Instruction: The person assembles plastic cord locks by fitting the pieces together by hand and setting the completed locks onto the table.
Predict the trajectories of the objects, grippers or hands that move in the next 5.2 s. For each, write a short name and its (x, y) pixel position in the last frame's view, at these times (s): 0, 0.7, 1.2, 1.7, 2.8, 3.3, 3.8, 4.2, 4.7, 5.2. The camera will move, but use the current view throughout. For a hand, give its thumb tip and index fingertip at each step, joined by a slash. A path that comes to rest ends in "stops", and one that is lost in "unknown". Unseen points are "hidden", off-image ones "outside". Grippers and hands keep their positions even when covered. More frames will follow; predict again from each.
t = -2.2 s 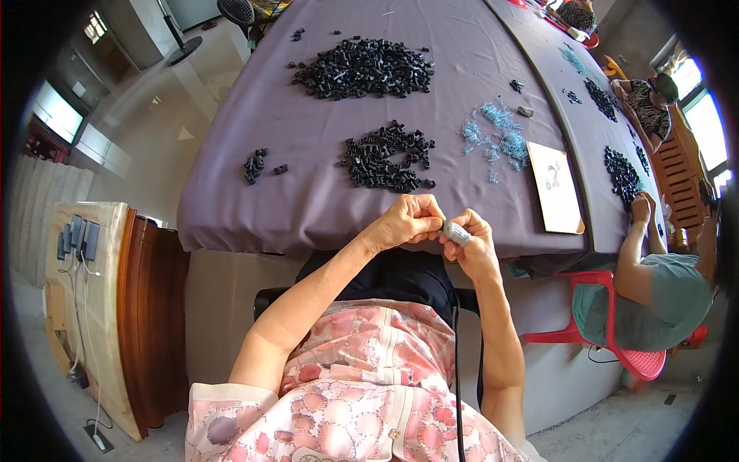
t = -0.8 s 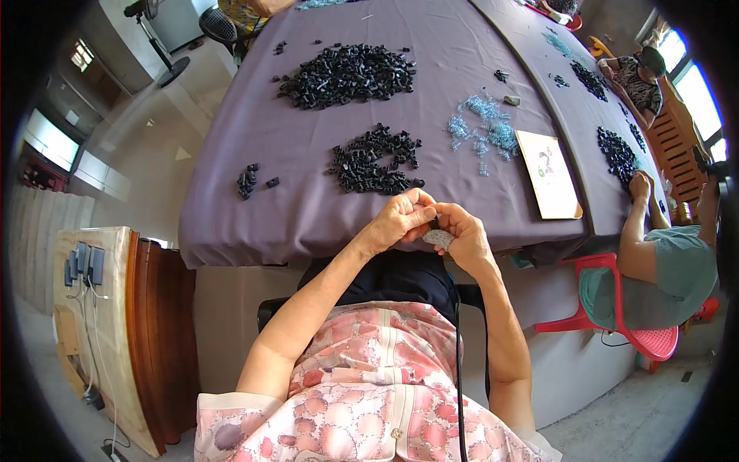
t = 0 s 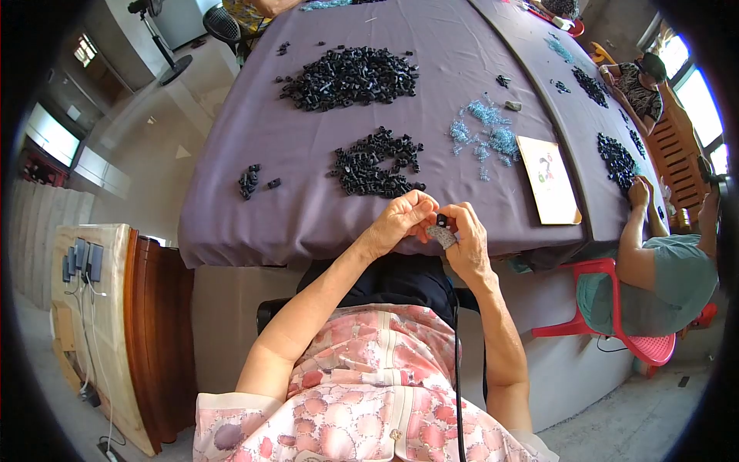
black plastic cord lock: (442, 221) (352, 193) (304, 185) (265, 180) stops
black plastic cord lock: (419, 186) (419, 186) (419, 186) (419, 187) (433, 196) stops
left hand: (429, 203)/(437, 208) (344, 200)/(345, 193) (275, 177)/(274, 174) (411, 186)/(412, 180) (429, 200)/(427, 197) (430, 200)/(430, 198) (430, 202)/(436, 192) stops
right hand: (444, 230)/(443, 210) (454, 221)/(456, 206) (459, 227)/(452, 212) (460, 229)/(452, 213) (479, 204)/(477, 195) (489, 184)/(484, 175) (493, 186)/(486, 176) (497, 186)/(490, 177) (480, 194)/(481, 185) (479, 193)/(478, 182)

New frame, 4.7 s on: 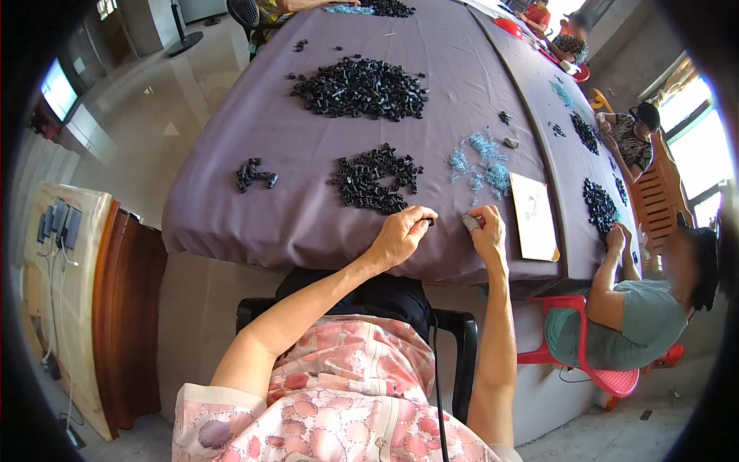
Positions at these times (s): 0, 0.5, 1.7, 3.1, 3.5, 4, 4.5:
small blue spring: hidden hidden hidden hidden (444, 219) (441, 230) (435, 235)
left hand: (426, 222)/(434, 215) (427, 223)/(435, 214) (432, 234)/(438, 230) (431, 233)/(434, 229) (431, 229)/(436, 225) (431, 229)/(433, 226) (430, 232)/(433, 231)
right hand: (471, 223)/(473, 215) (470, 222)/(471, 212) (449, 239)/(448, 227) (428, 198)/(427, 190) (452, 220)/(449, 214) (446, 231)/(446, 230) (439, 238)/(440, 237)

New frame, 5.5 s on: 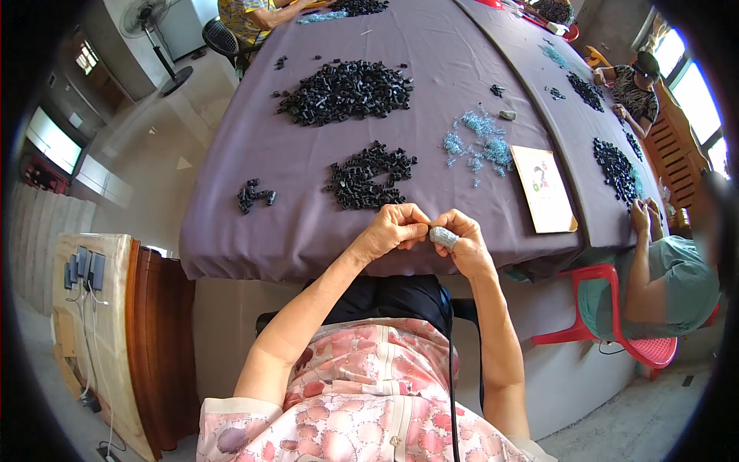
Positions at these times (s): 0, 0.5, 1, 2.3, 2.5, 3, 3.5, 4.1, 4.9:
black plastic cord lock: (428, 229) (428, 231) (429, 235) (432, 226) (429, 230) (427, 235) (425, 233) (428, 232) (374, 214)
right hand: (434, 230)/(439, 229) (432, 233)/(439, 233) (440, 243)/(438, 238) (435, 228)/(441, 230) (435, 236)/(438, 235) (432, 241)/(435, 239) (430, 239)/(432, 236) (422, 245)/(421, 222) (426, 235)/(430, 217)

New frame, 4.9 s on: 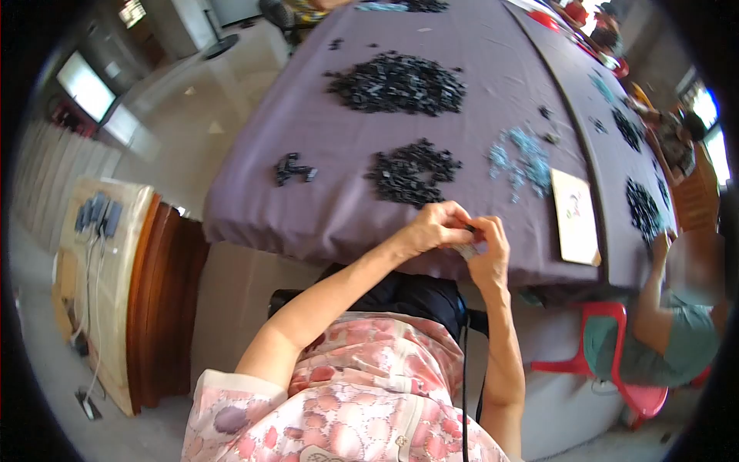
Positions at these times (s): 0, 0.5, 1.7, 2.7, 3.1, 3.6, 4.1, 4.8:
black plastic cord lock: (414, 210) (383, 193) hidden hidden hidden hidden hidden hidden
left hand: (471, 235)/(471, 222) (379, 198)/(378, 193) (441, 168)/(445, 167) (470, 214)/(467, 210) (468, 213)/(469, 204) (469, 214)/(469, 207) (469, 212)/(469, 204) (472, 224)/(472, 216)
right hand: (461, 240)/(470, 224) (469, 235)/(475, 218) (472, 236)/(473, 225) (477, 234)/(476, 222) (479, 219)/(478, 208) (491, 178)/(493, 171) (498, 188)/(495, 179) (491, 227)/(484, 217)

